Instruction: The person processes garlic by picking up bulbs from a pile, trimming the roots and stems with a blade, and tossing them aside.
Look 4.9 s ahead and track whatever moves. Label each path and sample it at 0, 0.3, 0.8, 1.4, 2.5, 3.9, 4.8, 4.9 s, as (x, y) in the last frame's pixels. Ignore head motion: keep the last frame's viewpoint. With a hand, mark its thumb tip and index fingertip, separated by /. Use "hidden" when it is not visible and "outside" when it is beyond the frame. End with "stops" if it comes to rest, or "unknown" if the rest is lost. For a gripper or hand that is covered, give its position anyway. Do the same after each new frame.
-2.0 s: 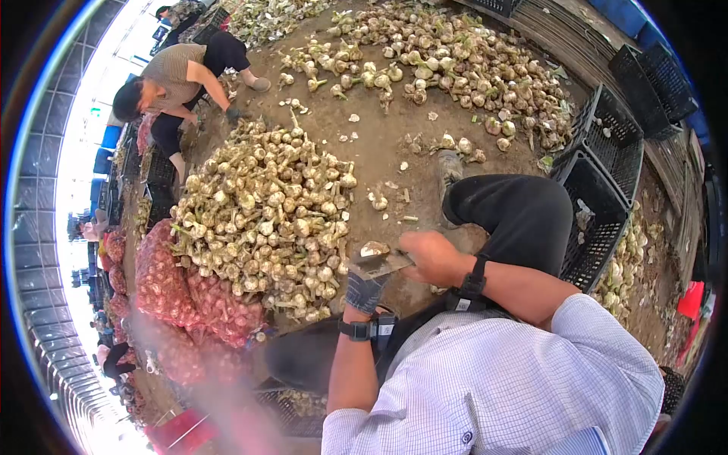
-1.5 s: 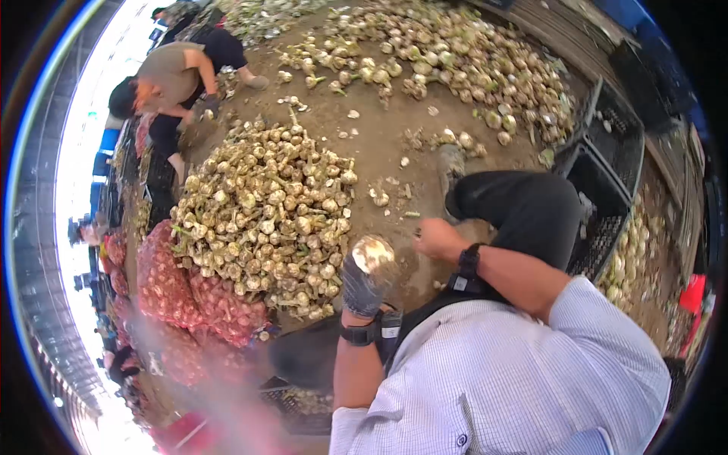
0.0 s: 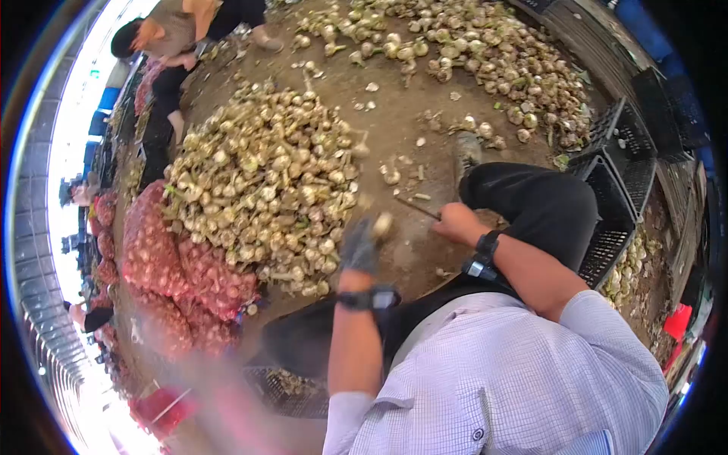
garlic trimming knife: (423, 210) (424, 211) (414, 226) (403, 213) (411, 227) (407, 256) (427, 221) (426, 223)
garlic bulb: hidden hidden hidden (344, 224) (381, 268) (387, 245) hidden hidden
left hand: (384, 219)/(377, 202) (383, 173)/(362, 155) (277, 233)/(282, 245) (328, 227)/(341, 216) (365, 248)/(376, 246) (404, 263)/(401, 250) (368, 199)/(353, 192) (339, 222)/(323, 223)
right hand: (437, 226)/(446, 223) (435, 226)/(446, 223) (419, 235)/(430, 231) (406, 225)/(412, 220) (419, 247)/(422, 237) (422, 261)/(422, 246) (434, 234)/(443, 229) (432, 235)/(441, 229)

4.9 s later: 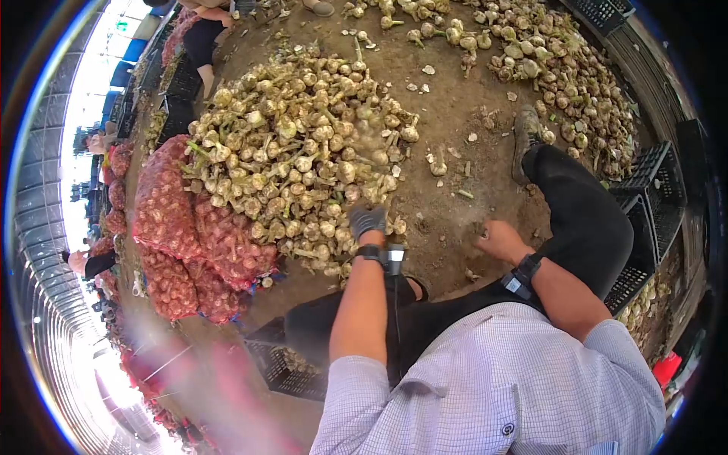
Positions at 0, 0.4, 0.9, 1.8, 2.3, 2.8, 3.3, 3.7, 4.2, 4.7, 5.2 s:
garlic trimming knife: (474, 227) (453, 236) (451, 226) (468, 247) (484, 211) (466, 259) (464, 245) (499, 200) (482, 211) (474, 220) (468, 208)
garlic bulb: hidden hidden (368, 229) (449, 254) (457, 242) (450, 241) (450, 233) (481, 135) hidden hidden hidden
left hand: (377, 206)/(360, 204) (337, 233)/(324, 223) (372, 237)/(374, 215) (446, 244)/(450, 237) (472, 258)/(462, 231) (461, 259)/(455, 238) (463, 248)/(462, 244) (467, 202)/(464, 186) (386, 224)/(375, 226) (394, 221)/(387, 225) (430, 218)/(427, 205)
right hand: (479, 241)/(488, 236) (463, 246)/(471, 242) (460, 239)/(463, 231) (473, 264)/(476, 249) (477, 244)/(469, 232) (485, 270)/(487, 254) (484, 254)/(485, 240) (496, 211)/(500, 210) (485, 215)/(491, 212) (473, 227)/(479, 222) (459, 231)/(452, 229)

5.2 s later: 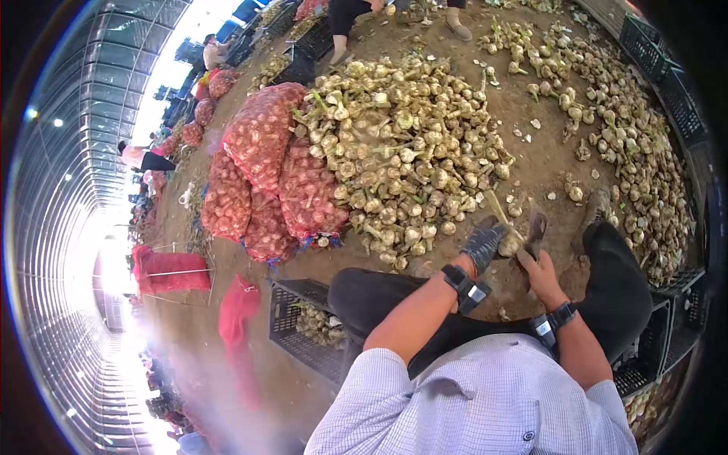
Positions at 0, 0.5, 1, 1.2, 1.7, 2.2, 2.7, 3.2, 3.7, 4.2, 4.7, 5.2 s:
garlic trimming knife: (535, 239) (522, 262) (533, 268) (508, 267) (528, 254) (514, 277) (501, 278) (531, 269) (531, 253) (524, 266) (528, 258) (518, 248)
garlic bulb: (510, 243) (492, 279) (482, 274) (500, 279) (501, 280) (495, 264) (489, 261) (490, 254) hidden hidden hidden hidden
left hand: (502, 237)/(503, 226) (495, 267)/(507, 260) (479, 273)/(492, 257) (503, 278)/(508, 266) (508, 298)/(508, 270) (504, 288)/(504, 269) (499, 284)/(500, 269) (506, 272)/(502, 254) (466, 224)/(456, 226) (452, 238)/(439, 225) (464, 241)/(459, 231) (454, 254)/(449, 238)
right hand: (521, 253)/(515, 253) (527, 276)/(531, 267) (522, 280)/(527, 265) (503, 291)/(513, 265) (507, 281)/(506, 268) (523, 287)/(525, 276) (510, 288)/(513, 269) (532, 275)/(541, 277) (533, 270)/(540, 273) (521, 270)/(527, 274) (523, 266)/(528, 268) (523, 264)/(530, 266)

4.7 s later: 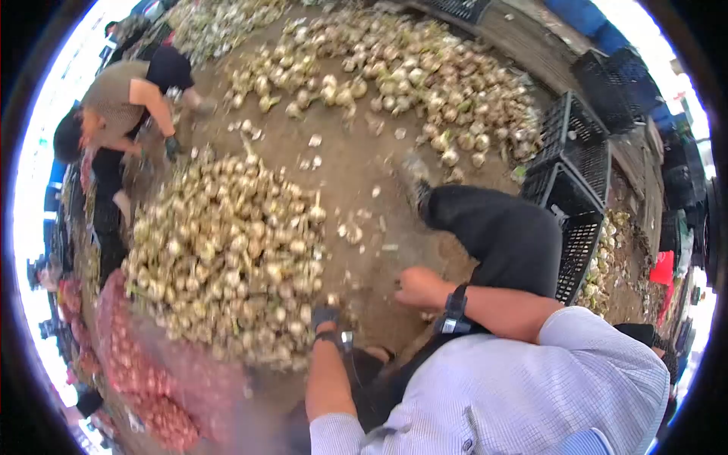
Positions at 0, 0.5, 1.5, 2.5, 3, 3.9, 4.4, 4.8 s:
garlic trimming knife: (397, 282) (382, 280) (379, 319) (405, 307) (400, 305) (394, 259) (340, 223) (323, 243)
garlic bulb: hidden hidden (362, 311) (384, 315) (383, 333) hidden hidden hidden
left hand: (337, 302)/(327, 297) (342, 312)/(326, 303) (384, 325)/(373, 312) (393, 334)/(378, 311) (390, 333)/(382, 314) (306, 302)/(311, 287) (340, 321)/(328, 305) (342, 317)/(321, 300)
right hand: (399, 294)/(405, 288) (398, 290)/(406, 282) (400, 324)/(401, 309) (398, 331)/(388, 308) (412, 314)/(405, 298) (406, 259)/(418, 254) (352, 233)/(347, 226) (341, 262)/(338, 253)

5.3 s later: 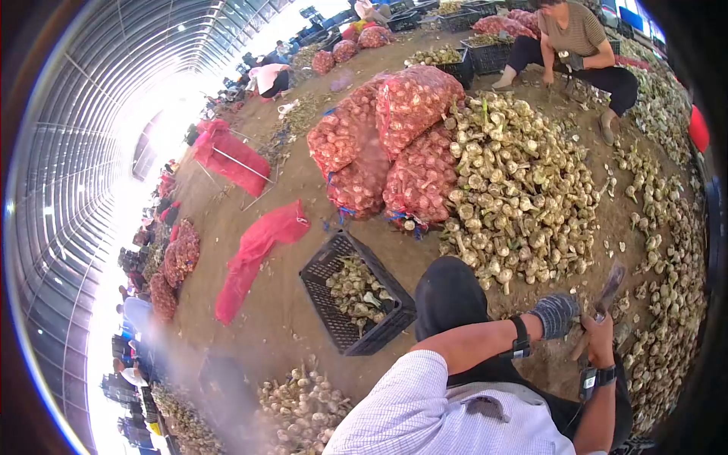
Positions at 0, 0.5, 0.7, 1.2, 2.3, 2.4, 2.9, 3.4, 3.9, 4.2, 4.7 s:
garlic trimming knife: (605, 300) (575, 346) (574, 345) (583, 337) (597, 322) (590, 336) (568, 341) (563, 341) (587, 348) (584, 340) (570, 335)
garlic bulb: (574, 312) (549, 345) (540, 345) (555, 328) (570, 332) (565, 325) (564, 325) (564, 325) (663, 295) hidden hidden
left hand: (567, 326)/(571, 312) (552, 351)/(563, 341) (540, 353)/(554, 343) (558, 336)/(556, 325) (569, 348)/(577, 325) (566, 343)/(572, 326) (562, 346)/(566, 336) (564, 345)/(566, 334) (608, 321)/(611, 302) (535, 285)/(530, 280) (502, 276)/(497, 271)
right hand: (586, 314)/(591, 302) (574, 352)/(576, 346) (575, 356)/(577, 350) (579, 352)/(582, 353) (586, 337)/(580, 335) (580, 347)/(580, 343) (568, 358)/(577, 350) (567, 357)/(574, 350) (578, 357)/(580, 360) (579, 355)/(580, 359) (568, 350)/(569, 355)

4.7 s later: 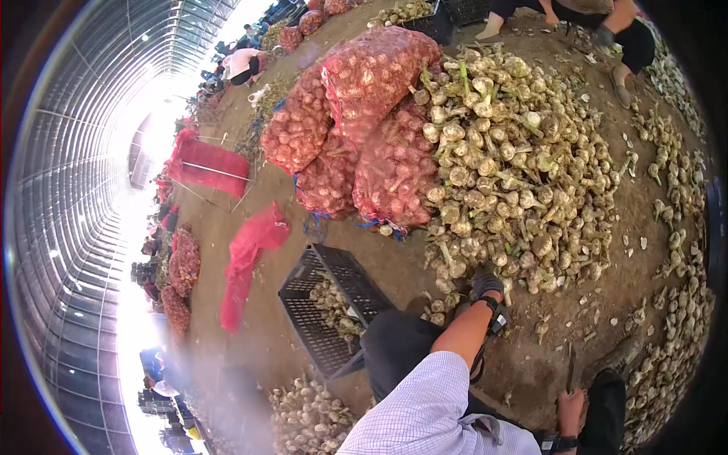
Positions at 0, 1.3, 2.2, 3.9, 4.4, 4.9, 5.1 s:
garlic trimming knife: (570, 373) (558, 418) (547, 402) (565, 385) (570, 385) (558, 388) (558, 389)
garlic bulb: (508, 294) (508, 294) (508, 294) (507, 329) hidden hidden hidden
left hand: (499, 286)/(493, 278) (547, 419)/(559, 402) (545, 409)/(550, 397) (548, 358)/(550, 354) (554, 306)/(551, 285) (538, 252)/(546, 241) (535, 257)/(535, 244)
right hand: (564, 392)/(564, 395) (553, 432)/(562, 420) (549, 415)/(557, 409) (558, 409)/(561, 410) (562, 404)/(565, 406) (556, 396)/(558, 400) (555, 398)/(559, 399)

